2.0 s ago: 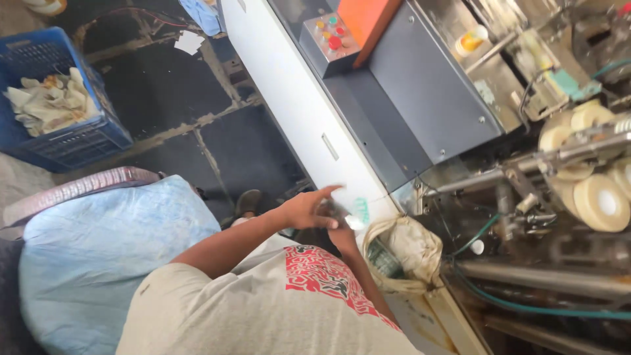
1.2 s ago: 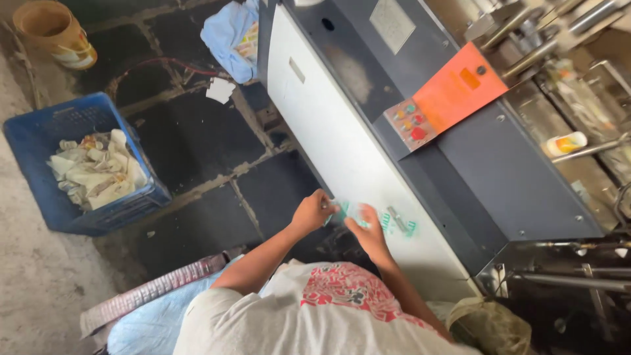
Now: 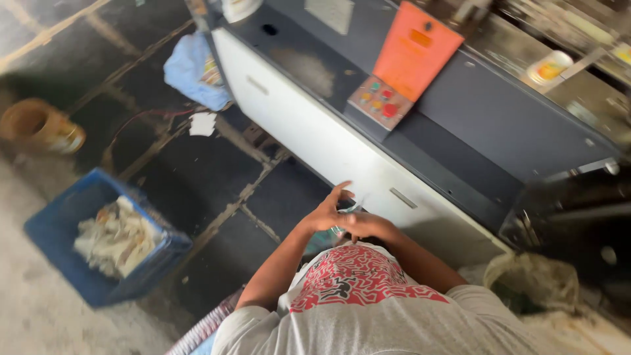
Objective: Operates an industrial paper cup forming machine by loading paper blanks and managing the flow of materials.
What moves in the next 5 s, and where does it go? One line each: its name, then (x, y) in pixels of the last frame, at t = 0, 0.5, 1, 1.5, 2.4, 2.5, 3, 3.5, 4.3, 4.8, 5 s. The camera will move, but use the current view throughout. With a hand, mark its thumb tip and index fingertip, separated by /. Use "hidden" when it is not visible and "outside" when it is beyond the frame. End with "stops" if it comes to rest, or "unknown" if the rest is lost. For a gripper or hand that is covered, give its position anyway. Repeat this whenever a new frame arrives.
clear plastic sleeve with green print: (331, 229) (346, 204) (289, 188) (311, 185) (253, 169) (220, 165) (153, 145) (137, 122) (116, 41) (141, 39) (140, 60)
stack of paper cups: hidden hidden hidden hidden (255, 130) (218, 148) (155, 142) (138, 125) (107, 34) (149, 40) (150, 62)
left hand: (355, 219)/(355, 194) (348, 216)/(350, 201) (295, 196)/(288, 187) (320, 186)/(310, 177) (271, 163)/(252, 151) (240, 155)/(222, 145) (162, 140)/(144, 129) (149, 128)/(145, 127) (128, 62)/(121, 59) (121, 33)/(110, 17) (130, 68)/(123, 63)
right hand: (338, 232)/(341, 232) (599, 165)/(630, 151) outside (549, 70)/(603, 29) (256, 145)/(253, 99) (242, 171)/(221, 134) (167, 158)/(162, 156) (124, 122)/(131, 127) (130, 46)/(131, 48) (132, 39)/(130, 35) (130, 59)/(124, 52)

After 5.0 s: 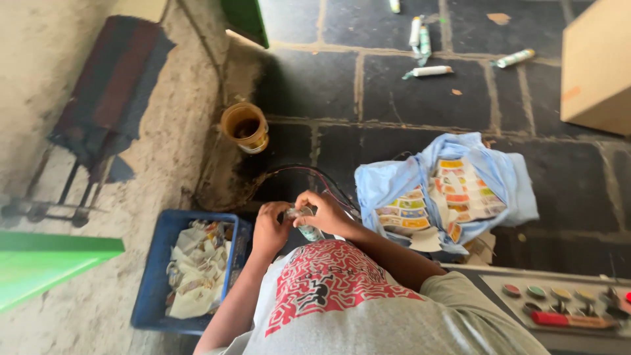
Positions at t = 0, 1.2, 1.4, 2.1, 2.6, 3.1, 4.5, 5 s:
clear plastic sleeve with green print: (304, 221) (329, 220) (343, 211) hidden hidden hidden hidden hidden
stack of paper cups: (310, 230) (321, 214) (340, 209) hidden hidden hidden hidden hidden
maroon and blue striped woven cloth: (113, 97) (113, 97) (113, 97) (113, 97) (201, 86) (215, 82) (218, 54) (215, 106)
stack of curved white paper blanks: hidden hidden hidden hidden hidden hidden (179, 116) (333, 252)
left hand: (290, 217)/(289, 207) (333, 231)/(330, 221) (323, 229)/(323, 214) (214, 215)/(209, 210) (200, 194)/(193, 200) (197, 153)/(204, 154) (199, 115)/(177, 135) (337, 234)/(344, 259)
right hand: (294, 223)/(297, 209) (347, 198)/(334, 209) (357, 196)/(345, 205) (295, 187)/(290, 186) (245, 123)/(239, 125) (242, 105)/(226, 107) (208, 37)/(197, 33) (324, 212)/(321, 225)

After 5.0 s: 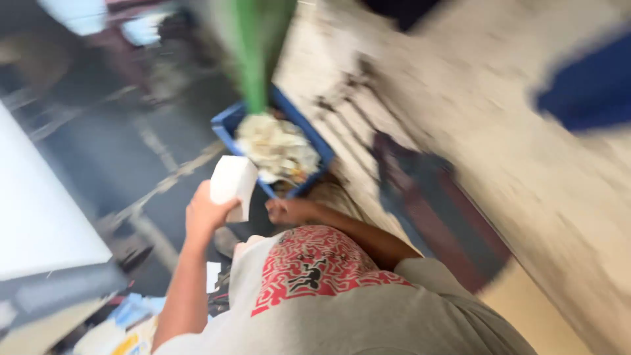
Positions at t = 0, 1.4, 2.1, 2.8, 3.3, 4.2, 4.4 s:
stack of curved white paper blanks: (233, 185) outside outside outside outside outside outside
left hand: (240, 201)/(220, 190) (58, 229)/(29, 263) (11, 248)/outside outside (7, 236)/outside outside outside
right hand: (276, 220)/(271, 211) (6, 221)/outside outside outside outside outside outside

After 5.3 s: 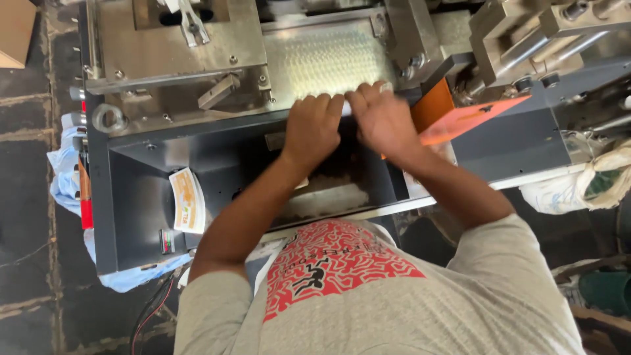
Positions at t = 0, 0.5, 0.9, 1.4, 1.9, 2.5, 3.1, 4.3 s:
stack of curved white paper blanks: (302, 183) (302, 183) (293, 178) (299, 171) (279, 191) (279, 191) (277, 180) (284, 190)
small stack of curved white paper blanks: (345, 106) (334, 169) (343, 152) (343, 152) (343, 152) (343, 152) (321, 156) (327, 156)
left hand: (331, 122)/(339, 105) (320, 176)/(309, 163) (273, 186)/(261, 163) (281, 187)/(271, 152) (307, 129)/(305, 96) (313, 176)/(308, 164) (272, 171)/(262, 156) (306, 128)/(303, 92)
right hand: (361, 125)/(350, 101) (332, 174)/(342, 148) (294, 187)/(292, 159) (301, 177)/(286, 157) (332, 128)/(324, 93) (335, 184)/(337, 152) (312, 172)/(315, 149) (325, 127)/(311, 89)

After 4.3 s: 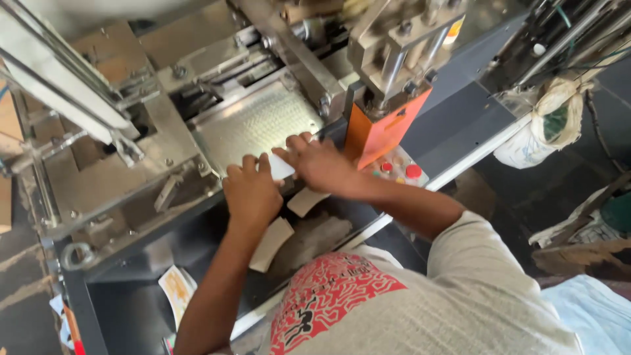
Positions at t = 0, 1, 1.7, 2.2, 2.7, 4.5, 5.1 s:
stack of curved white paper blanks: (271, 244) (271, 244) (275, 238) (288, 271) stops
small stack of curved white paper blanks: (307, 200) (305, 199) (320, 212) stops
left hand: (280, 182)/(267, 154) (301, 215)/(280, 207) (273, 251)/(263, 237) (285, 184)/(271, 156) (301, 211)/(286, 187) (381, 179)/(354, 176) (376, 197)/(353, 193)
right hand: (297, 175)/(274, 149) (315, 202)/(314, 182) (290, 238)/(273, 234) (307, 177)/(281, 148) (318, 208)/(304, 186) outside outside

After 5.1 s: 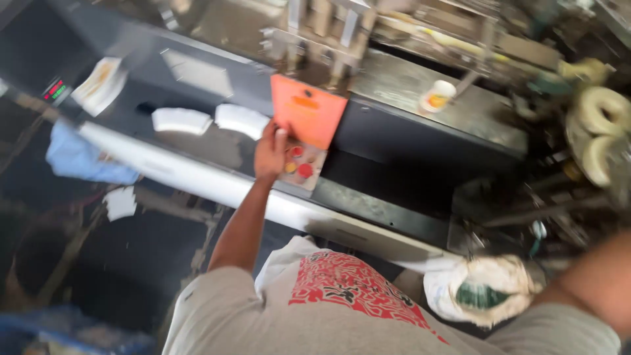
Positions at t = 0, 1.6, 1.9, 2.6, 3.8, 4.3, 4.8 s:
stack of curved white paper blanks: (181, 120) (181, 120) (181, 120) (181, 120) (181, 120) (172, 101) (197, 97)
left hand: (281, 130)/(276, 116) (291, 124)/(279, 109) (293, 122)/(280, 107) (292, 116)/(281, 101) (294, 120)/(281, 104) (206, 112)/(204, 91) (192, 114)/(202, 102)

